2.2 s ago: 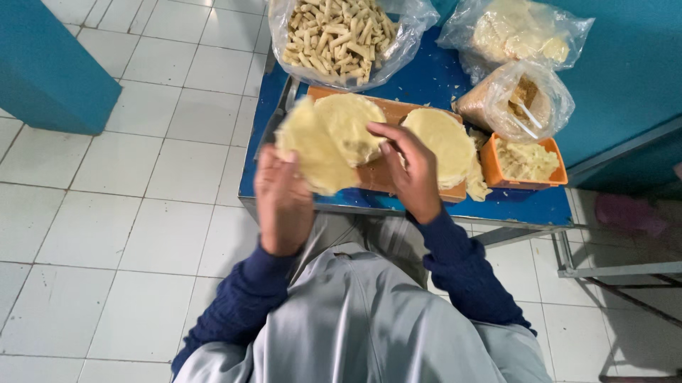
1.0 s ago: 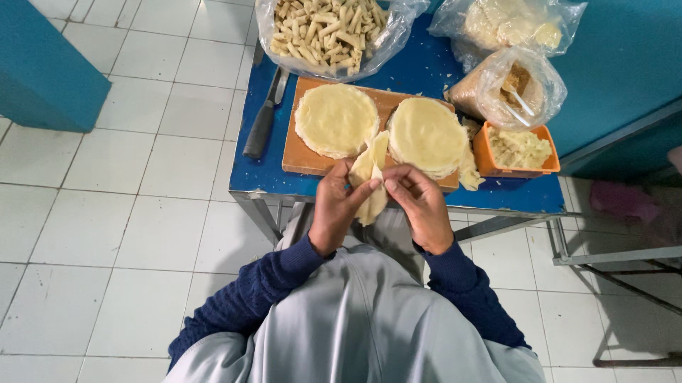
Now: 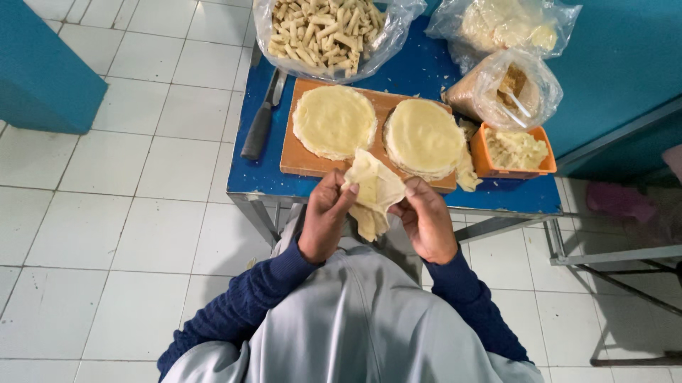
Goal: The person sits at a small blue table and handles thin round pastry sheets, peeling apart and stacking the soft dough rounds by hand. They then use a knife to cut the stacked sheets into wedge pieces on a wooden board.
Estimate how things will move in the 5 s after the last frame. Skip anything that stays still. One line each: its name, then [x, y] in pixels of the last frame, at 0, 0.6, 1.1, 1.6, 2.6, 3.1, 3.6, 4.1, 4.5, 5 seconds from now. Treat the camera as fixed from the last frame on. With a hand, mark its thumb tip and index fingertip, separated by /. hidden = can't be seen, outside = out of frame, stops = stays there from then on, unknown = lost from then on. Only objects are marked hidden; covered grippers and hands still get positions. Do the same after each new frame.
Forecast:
thin round yellow pastry sheet: [371, 194] [376, 201] [379, 204] [382, 191] [380, 198] [383, 203] [375, 203] [376, 205] [370, 180] [363, 191]
left hand: [356, 187]/[351, 193] [360, 198]/[352, 202] [375, 186]/[372, 179] [378, 198]/[366, 196] [363, 189]/[369, 178] [369, 198]/[380, 177] [363, 185]/[367, 183] [364, 186]/[378, 185] [348, 172]/[361, 166] [333, 157]/[344, 154]
right hand: [408, 191]/[400, 188] [393, 187]/[391, 177] [396, 193]/[395, 187] [378, 200]/[394, 172] [397, 191]/[397, 180] [397, 189]/[401, 183] [396, 185]/[397, 176] [396, 180]/[399, 180] [401, 176]/[397, 165] [393, 189]/[390, 172]

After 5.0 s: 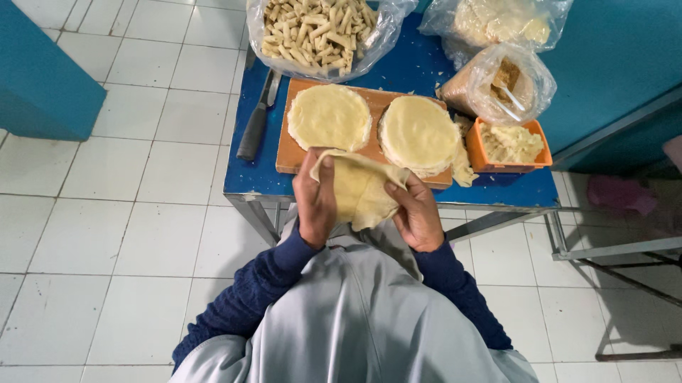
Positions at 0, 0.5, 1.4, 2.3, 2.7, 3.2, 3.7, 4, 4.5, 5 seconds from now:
thin round yellow pastry sheet: [360, 189] [354, 180] [218, 153] [215, 158] [223, 156] [229, 148] [350, 138] [357, 132] [370, 161] [371, 157]
thin translucent pastry sheet: hidden [386, 185] [409, 164] [392, 165] [364, 44] [326, 117] [314, 113] stops
left hand: [328, 155]/[340, 153] [323, 155]/[344, 156] [173, 149]/[192, 125] [171, 154]/[194, 131] [183, 154]/[205, 131] [190, 150]/[210, 124] [310, 116]/[342, 108] [329, 116]/[356, 111] [373, 147]/[376, 142] [364, 145]/[364, 143]
right hand: [390, 187]/[387, 170] [401, 183]/[385, 170] [427, 172]/[427, 147] [427, 144]/[407, 138] [389, 70]/[373, 58] [314, 158]/[309, 124] [380, 146]/[391, 108] [359, 178]/[374, 159] [397, 147]/[389, 148] [394, 152]/[380, 137]

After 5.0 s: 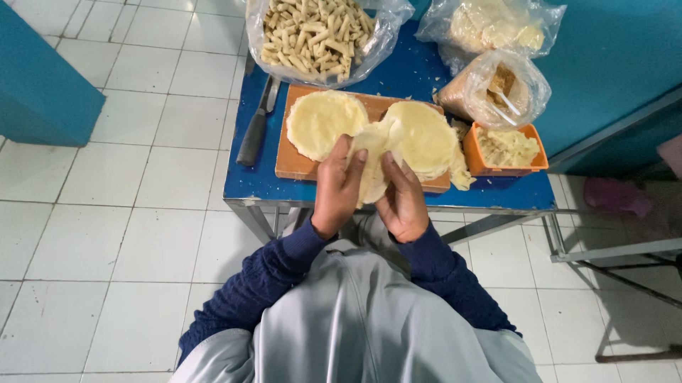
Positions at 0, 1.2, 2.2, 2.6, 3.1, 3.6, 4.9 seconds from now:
black-handled kitchen knife: [262, 109] [262, 109] [262, 109] [262, 109] [262, 109] hidden [468, 112]
thin round yellow pastry sheet: [370, 162] [250, 156] [150, 152] [257, 133] [331, 124] [323, 113] [323, 113]
thin translucent pastry sheet: hidden [339, 190] [331, 123] [329, 128] hidden hidden hidden
left hand: [362, 150]/[363, 148] [196, 110]/[206, 122] [99, 136]/[114, 144] [236, 109]/[250, 94] [322, 91]/[322, 87] [301, 96]/[294, 79] [427, 173]/[413, 123]
right hand: [393, 156]/[379, 142] [380, 191]/[365, 188] [343, 156]/[326, 137] [350, 135]/[337, 112] [356, 106]/[365, 107] [355, 110]/[362, 106] [472, 185]/[472, 178]

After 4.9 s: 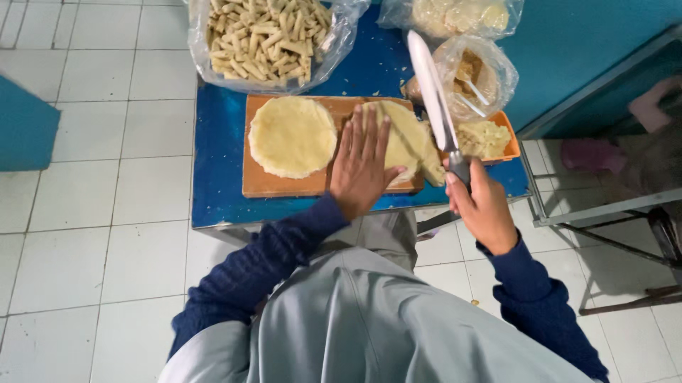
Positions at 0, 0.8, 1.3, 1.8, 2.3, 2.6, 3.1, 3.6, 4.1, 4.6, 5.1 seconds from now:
black-handled kitchen knife: [437, 106] [398, 160] [402, 159] [394, 149] [392, 145] [395, 149] [398, 150] [406, 161] stops
left hand: [403, 167]/[384, 117] [340, 141]/[337, 111] [368, 165]/[383, 133] [366, 159]/[380, 128] [367, 153]/[381, 122] [368, 154]/[381, 123] [366, 153]/[382, 123] [374, 158]/[388, 119] [372, 163]/[390, 126] stops
right hand: [449, 176]/[449, 168] [418, 200]/[436, 191] [422, 195]/[438, 184] [416, 185]/[433, 176] [426, 174]/[428, 166] [421, 181]/[433, 173] [426, 181]/[436, 176] [433, 195]/[445, 189] [432, 195]/[443, 188] [424, 196]/[435, 191] [425, 194]/[435, 189]

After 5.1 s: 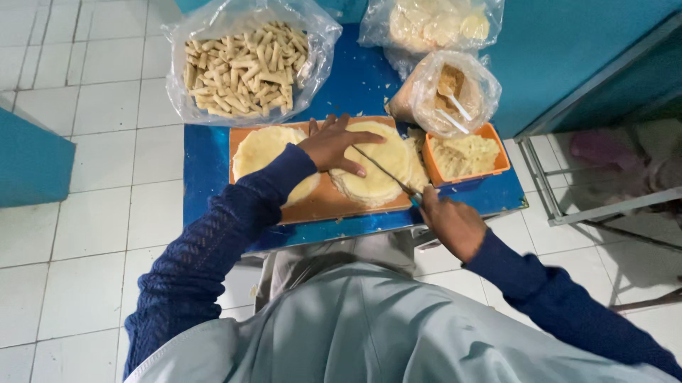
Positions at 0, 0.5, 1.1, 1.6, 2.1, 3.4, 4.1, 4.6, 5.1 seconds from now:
black-handled kitchen knife: [394, 179] [405, 184] [408, 106] [320, 98] [328, 94] [412, 69] [393, 82] [424, 154] [400, 191]
thick stack of pastry sheets: [372, 163] [372, 163] [372, 163] [373, 168] [395, 155] [371, 161] [372, 163] [368, 157] [368, 157]
left hand: [365, 178]/[383, 138] [366, 177]/[384, 115] [368, 157]/[339, 130] [364, 163]/[348, 129] [322, 162]/[301, 129] [350, 149]/[349, 141] [366, 154]/[358, 142] [362, 159]/[369, 121] [371, 176]/[398, 144]
right hand: [422, 206]/[432, 201] [436, 219]/[449, 214] [432, 165]/[443, 149] [352, 142]/[352, 124] [370, 133]/[365, 115] [397, 135]/[403, 121] [402, 144]/[404, 128] [426, 202]/[435, 191] [413, 239]/[424, 226]

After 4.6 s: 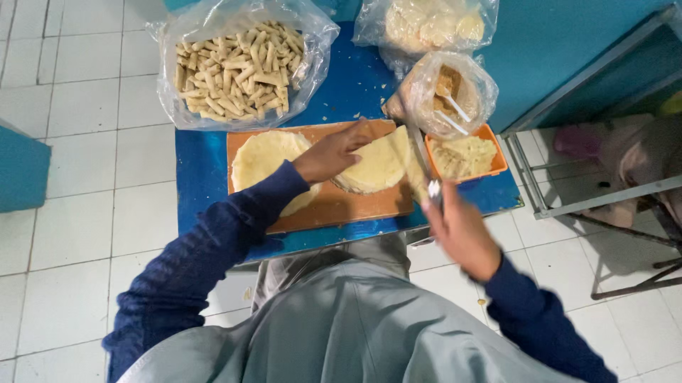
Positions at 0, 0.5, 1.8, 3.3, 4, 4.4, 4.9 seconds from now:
black-handled kitchen knife: [421, 154] [397, 191] [385, 176] [393, 194] [336, 185] [297, 160] [301, 168]
left hand: [357, 160]/[362, 120] [367, 176]/[394, 144] [359, 179]/[388, 149] [347, 158]/[377, 129] [266, 135]/[265, 118] [221, 130]/[228, 118] [275, 165]/[286, 134]
right hand: [424, 202]/[432, 190] [412, 239]/[422, 226] [395, 200]/[407, 204] [422, 247]/[435, 249] [356, 229]/[357, 214] [320, 196]/[329, 183] [324, 197]/[337, 187]

